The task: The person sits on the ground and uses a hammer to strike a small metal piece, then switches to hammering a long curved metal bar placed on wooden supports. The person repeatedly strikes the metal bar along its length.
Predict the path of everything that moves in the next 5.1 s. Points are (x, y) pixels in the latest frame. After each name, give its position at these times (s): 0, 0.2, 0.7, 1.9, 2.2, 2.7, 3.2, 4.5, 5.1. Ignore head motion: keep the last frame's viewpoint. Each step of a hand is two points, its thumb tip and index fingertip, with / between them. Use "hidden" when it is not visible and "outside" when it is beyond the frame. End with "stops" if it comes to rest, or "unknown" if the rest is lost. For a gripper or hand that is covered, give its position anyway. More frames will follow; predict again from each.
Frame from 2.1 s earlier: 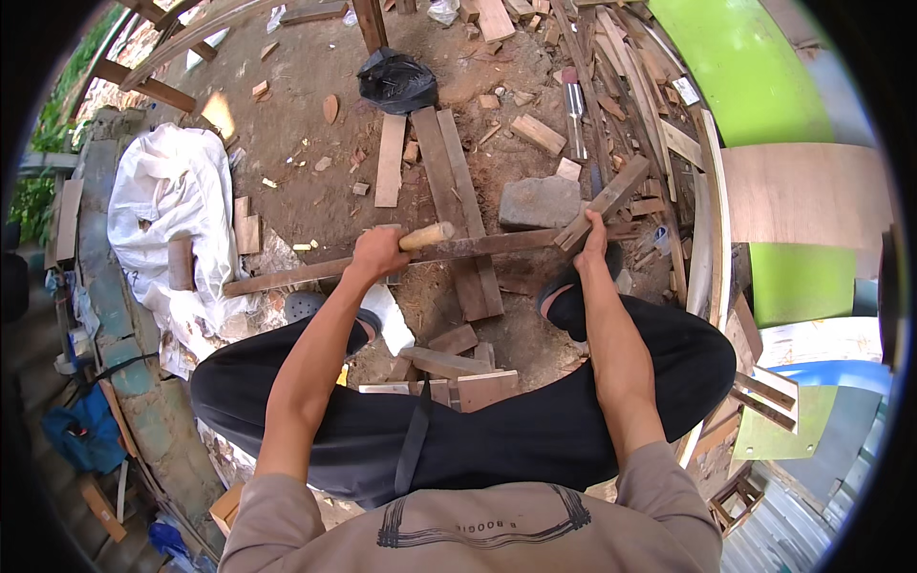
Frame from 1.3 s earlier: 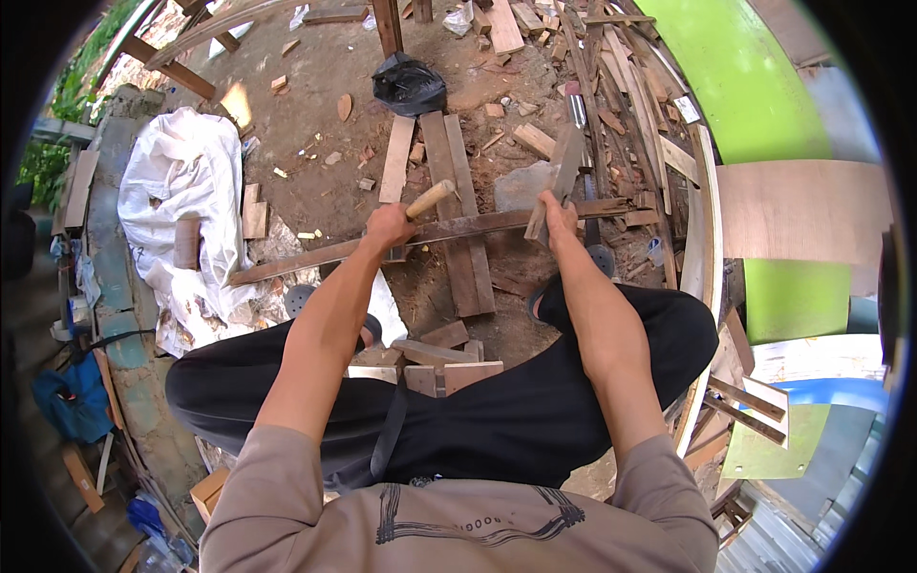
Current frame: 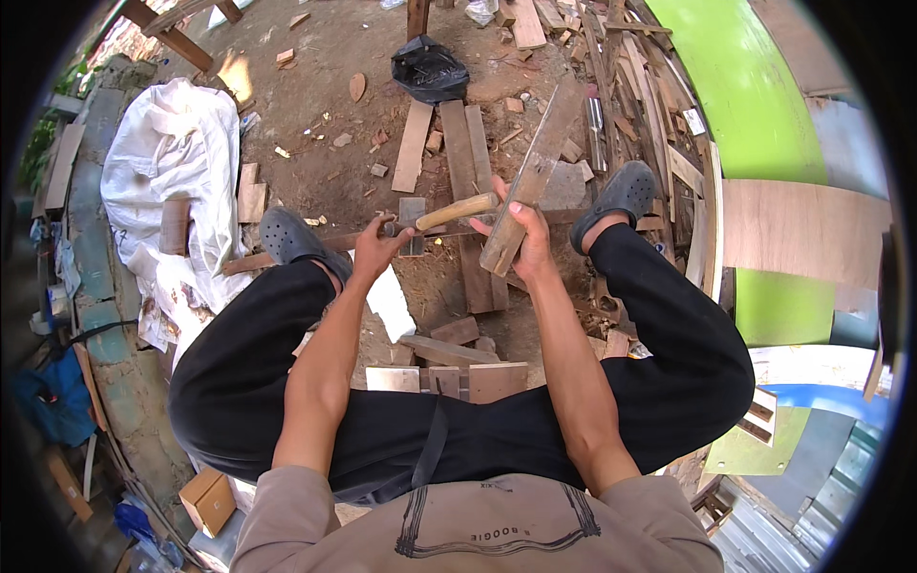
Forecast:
claw hammer with wooden handle: (438, 218) (438, 219) (434, 221) (439, 222) (438, 221) (463, 213) (476, 209) (466, 215) (452, 218)
thick wooden block with a grey face: (533, 175) (527, 180) (508, 163) (521, 170) (509, 165) (553, 188) (572, 257) (555, 261) (519, 253)
left hand: (415, 233)/(398, 222) (411, 233)/(404, 236) (408, 231)/(400, 237) (425, 251)/(403, 241) (383, 221)/(371, 203) (472, 229)/(467, 219) (471, 231)/(471, 219) (456, 237)/(453, 231) (447, 240)/(445, 231)
right hand: (516, 206)/(508, 181) (508, 202)/(501, 180) (487, 194)/(490, 177) (506, 186)/(501, 183) (493, 189)/(490, 183) (535, 218)/(537, 207) (558, 269)/(564, 268) (529, 269)/(547, 269) (505, 279)/(530, 266)

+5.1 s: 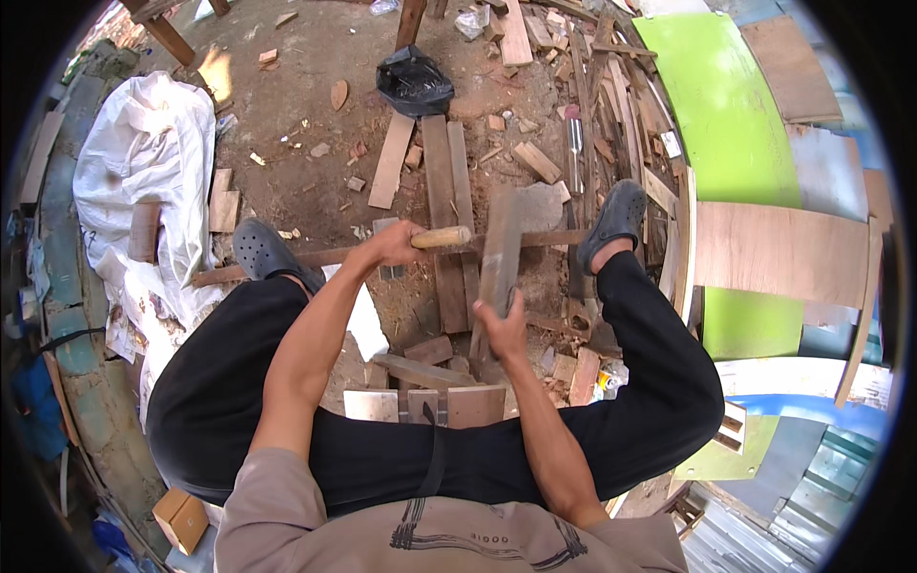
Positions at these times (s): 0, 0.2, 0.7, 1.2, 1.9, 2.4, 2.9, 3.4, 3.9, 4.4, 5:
claw hammer with wooden handle: (430, 238) (429, 240) (411, 240) (405, 240) (408, 236) (401, 235) (394, 237) (387, 237) (374, 240) (373, 238) (268, 251)
thick wooden block with a grey face: (497, 275) (541, 276) (461, 265) (496, 256) (551, 278) (540, 271) (540, 260) (530, 262) (506, 261) (535, 266) (483, 260)
left hand: (424, 260)/(422, 251) (423, 262)/(421, 252) (413, 263)/(412, 252) (410, 260)/(414, 245) (413, 257)/(415, 244) (414, 254)/(414, 243) (411, 253)/(410, 244) (400, 252)/(394, 247) (397, 247)/(383, 247) (394, 250)/(383, 249) (279, 233)/(272, 247)
right hand: (484, 302)/(507, 288) (501, 286)/(515, 281) (447, 310)/(483, 284) (477, 289)/(510, 276) (533, 275)/(545, 290) (519, 276)/(532, 282) (512, 274)/(537, 279) (487, 281)/(528, 284) (430, 301)/(482, 274) (480, 274)/(529, 287) (449, 280)/(492, 278)

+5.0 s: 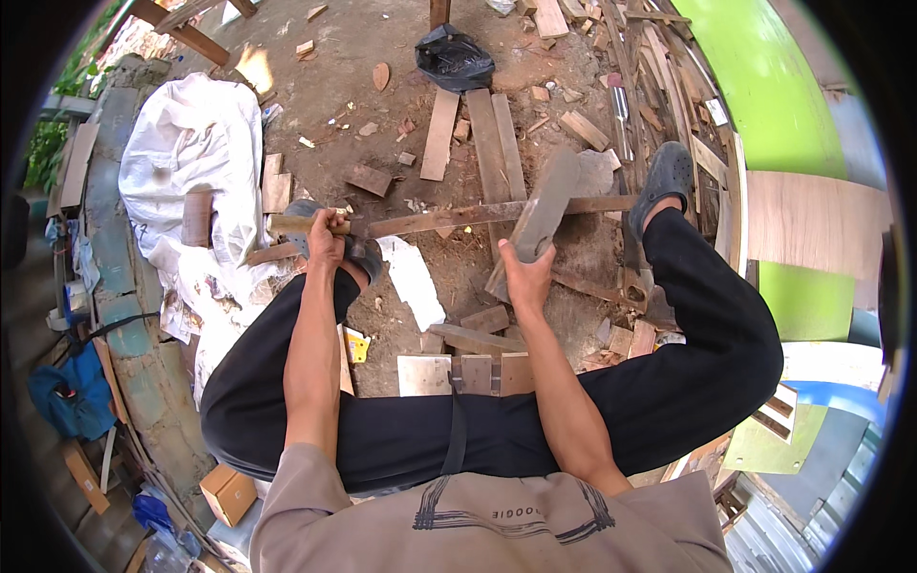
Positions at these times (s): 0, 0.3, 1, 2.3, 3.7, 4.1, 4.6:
claw hammer with wooden handle: (321, 226) (323, 231) (361, 215) (415, 258) (508, 301) (539, 261) (543, 263)
thick wooden block with a grey face: (534, 225) (527, 241) (483, 292) (492, 301) stops
long wooden bar with a grey and white side: (444, 218) (444, 218) (444, 218) (444, 218) (444, 218) (444, 218) (472, 214)
left hand: (331, 209)/(325, 222) (327, 211)/(326, 231) (361, 191)/(357, 218) (426, 238)/(418, 259) (510, 313)/(515, 290) (487, 256)/(478, 252) (414, 211)/(420, 219)
right hand: (501, 244)/(544, 244) (496, 267)/(540, 255) (497, 264)/(507, 249) (507, 275)/(509, 287) (520, 321)/(528, 319) (538, 284)/(552, 275) (548, 280)/(555, 271)

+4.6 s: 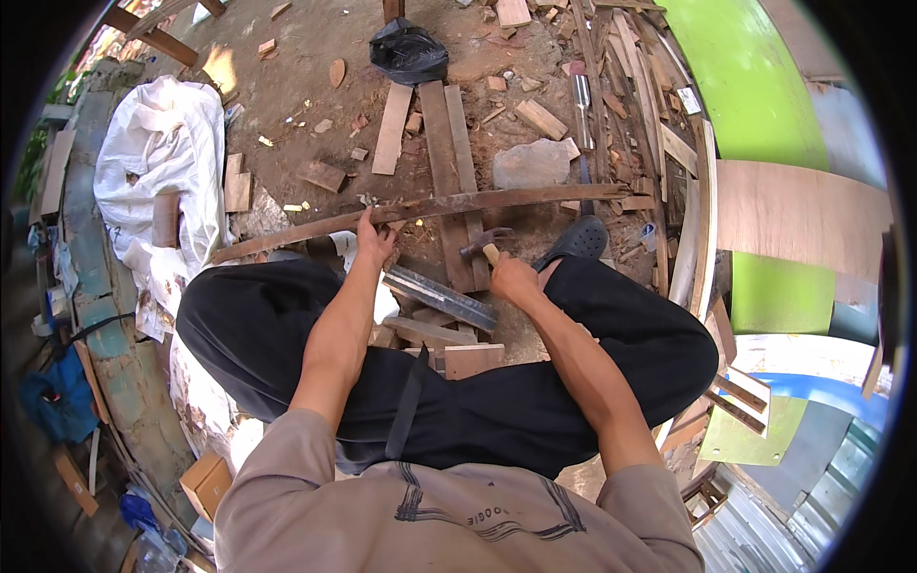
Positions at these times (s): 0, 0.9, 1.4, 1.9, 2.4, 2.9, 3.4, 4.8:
claw hammer with wooden handle: (493, 255) (498, 255) (504, 264) (502, 262) (496, 263) (456, 230) (462, 214) (466, 213)
left hand: (365, 206)/(373, 214) (369, 200)/(370, 220) (408, 221)/(391, 193) (397, 217)/(397, 190) (402, 226)/(399, 196) (402, 247)/(390, 197) stops
right hand: (497, 272)/(506, 262) (492, 270)/(514, 263) (503, 281)/(521, 273) (504, 280)/(518, 280) (498, 281)/(516, 267) (471, 248)/(484, 232) (475, 227)/(489, 213) (474, 215)/(471, 218)

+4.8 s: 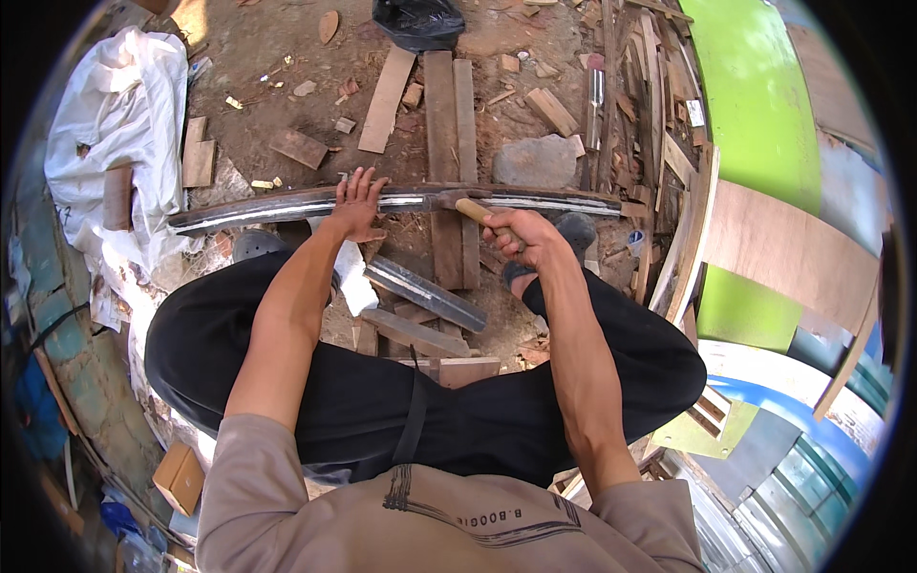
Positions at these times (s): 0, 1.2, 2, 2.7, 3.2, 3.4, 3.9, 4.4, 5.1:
claw hammer with wooden handle: (471, 211) (482, 234) (448, 287) (476, 228) (477, 216) (485, 216) (458, 216) (417, 277) (459, 259)
left hand: (380, 236)/(382, 179) (383, 231)/(382, 176) (416, 220)/(412, 234) (367, 225)/(358, 184) (370, 229)/(359, 184) (367, 229)/(358, 184) (346, 231)/(361, 183) (399, 219)/(388, 230) (387, 208)/(377, 216)
right hand: (483, 216)/(475, 216) (506, 245)/(492, 234) (462, 308)/(450, 277) (492, 226)/(488, 238) (494, 212)/(492, 227) (503, 211)/(501, 223) (448, 220)/(446, 221) (428, 303)/(429, 275) (469, 268)/(468, 260)

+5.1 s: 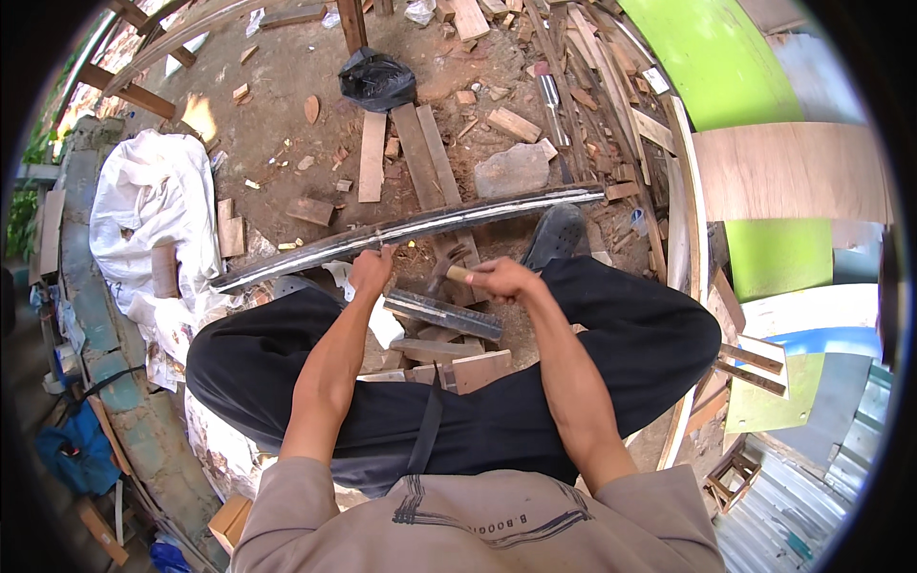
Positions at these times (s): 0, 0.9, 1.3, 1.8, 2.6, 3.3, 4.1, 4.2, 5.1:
claw hammer with wooden handle: (458, 274) (507, 205) (500, 213) (437, 282) (437, 311) (548, 235) (559, 216) (561, 217) hidden
left hand: (392, 246)/(388, 257) (399, 262)/(381, 226) (397, 267)/(383, 227) (381, 244)/(375, 242) (403, 263)/(394, 256) (407, 258)/(398, 221) (405, 244)/(363, 226) (407, 244)/(365, 225) (426, 236)/(413, 233)
right hand: (467, 277)/(470, 274) (526, 192)/(532, 204) (511, 203)/(515, 217) (446, 300)/(452, 281) (443, 324)/(445, 311) (559, 237)/(558, 238) (574, 207)/(579, 221) (574, 209)/(579, 222) (491, 300)/(491, 281)

